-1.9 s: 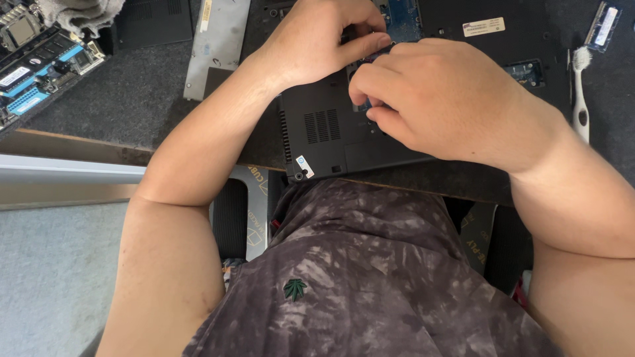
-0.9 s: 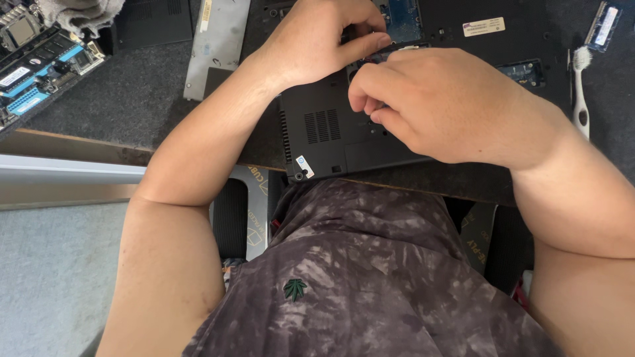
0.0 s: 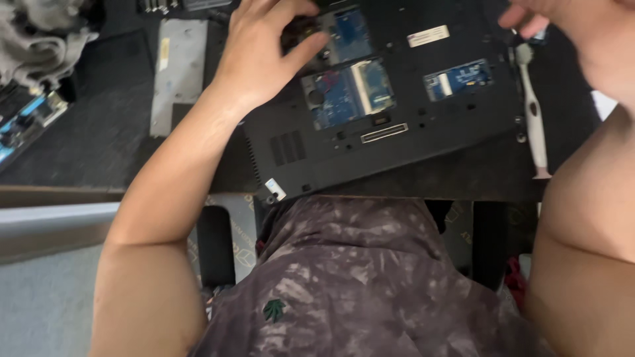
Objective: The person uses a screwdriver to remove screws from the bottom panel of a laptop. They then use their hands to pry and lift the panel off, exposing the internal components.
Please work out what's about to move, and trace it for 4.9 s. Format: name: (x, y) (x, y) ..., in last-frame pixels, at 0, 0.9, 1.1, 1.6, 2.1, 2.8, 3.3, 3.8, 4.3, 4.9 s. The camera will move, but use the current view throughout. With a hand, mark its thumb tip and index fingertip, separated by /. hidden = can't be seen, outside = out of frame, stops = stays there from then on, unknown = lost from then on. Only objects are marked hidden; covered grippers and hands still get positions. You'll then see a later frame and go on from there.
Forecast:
black laptop: (369, 87) (369, 87) (369, 87) (362, 102) (374, 90) (360, 96) (369, 89) (348, 53) (354, 30) (352, 28)
long black laptop battery: (399, 155) (399, 155) (399, 155) (358, 181) (374, 164) (367, 170) (378, 160) (346, 120) (348, 99) (343, 101)
left hand: (323, 42)/(314, 16) (331, 74)/(338, 29) (332, 85)/(339, 40) (338, 229)/(345, 175) (300, 192)/(285, 165) (304, 194)/(301, 171) (364, 190)/(375, 159) (333, 140)/(327, 104) (339, 111)/(326, 81) (321, 114)/(310, 78)
right hand: (520, 1)/(513, 29) (518, 112)/(532, 94) (524, 113)/(529, 100) (382, 208)/(397, 174) (426, 187)/(461, 143) (423, 198)/(429, 143) (423, 186)/(436, 136) (380, 146)/(410, 103) (379, 124)/(414, 84) (407, 130)/(434, 103)

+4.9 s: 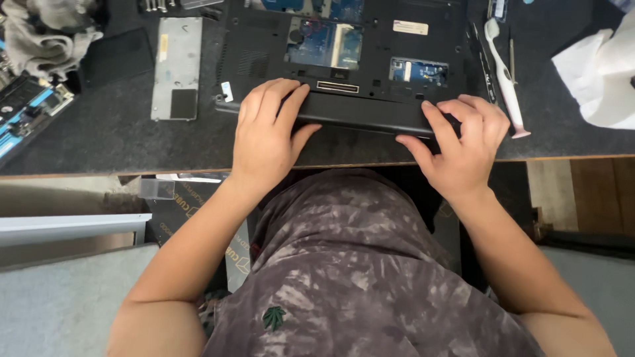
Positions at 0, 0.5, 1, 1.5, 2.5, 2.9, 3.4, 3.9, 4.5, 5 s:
long black laptop battery: (339, 112) (352, 110) (359, 109) (355, 110) (345, 110) (341, 110) (342, 112) (344, 114) (352, 111) (364, 112)
left hand: (318, 125)/(306, 91) (399, 143)/(399, 91) (412, 140)/(400, 95) (415, 139)/(404, 94) (297, 125)/(280, 88) (302, 123)/(303, 95) (303, 123)/(302, 96) (304, 127)/(302, 102) (319, 130)/(311, 103) (400, 150)/(405, 84)
right hand: (402, 138)/(426, 112) (405, 143)/(442, 106) (409, 149)/(448, 107) (408, 143)/(433, 112) (371, 144)/(410, 86) (370, 146)/(390, 96) (367, 148)/(399, 99) (368, 139)/(399, 99) (384, 131)/(405, 96) (408, 130)/(434, 95)

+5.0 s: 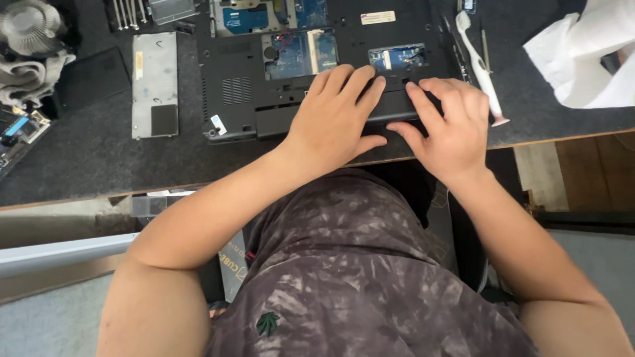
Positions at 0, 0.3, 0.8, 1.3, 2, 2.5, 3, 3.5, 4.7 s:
long black laptop battery: (345, 114) (342, 113) (346, 114) (331, 115) (330, 114) (334, 117) (338, 118) (337, 122) (79, 96)
left hand: (386, 147)/(383, 83) (389, 133)/(386, 80) (384, 127)/(385, 77) (370, 95)/(383, 85) (312, 145)/(293, 110) (317, 137)/(301, 114) (322, 140)/(304, 112) (336, 144)/(318, 114) (106, 145)/(46, 142)
right hand: (390, 128)/(413, 91) (392, 130)/(410, 91) (392, 131)/(415, 94) (338, 148)/(365, 100) (381, 130)/(378, 83) (372, 136)/(384, 90) (371, 138)/(391, 89) (369, 136)/(388, 104) (402, 127)/(417, 95)

